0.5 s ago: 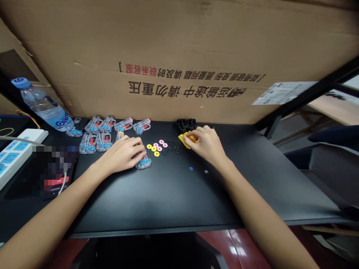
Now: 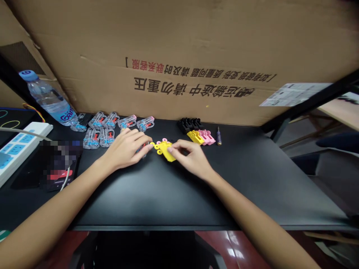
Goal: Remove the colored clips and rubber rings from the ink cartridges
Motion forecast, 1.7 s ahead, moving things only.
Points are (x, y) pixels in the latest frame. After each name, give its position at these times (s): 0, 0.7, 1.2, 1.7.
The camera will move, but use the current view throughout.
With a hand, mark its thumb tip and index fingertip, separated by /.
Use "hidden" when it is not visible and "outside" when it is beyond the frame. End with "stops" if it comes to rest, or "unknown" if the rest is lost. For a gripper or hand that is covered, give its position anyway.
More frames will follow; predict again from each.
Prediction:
yellow plastic clip: (167, 152) (154, 158) (155, 159) (157, 155)
left hand: (151, 147)/(151, 144) (152, 149)/(154, 145) (155, 150)/(148, 154) (154, 150)/(153, 155)
right hand: (168, 148)/(169, 153) (159, 154)/(158, 152) (159, 154)/(159, 156) (159, 151)/(161, 153)

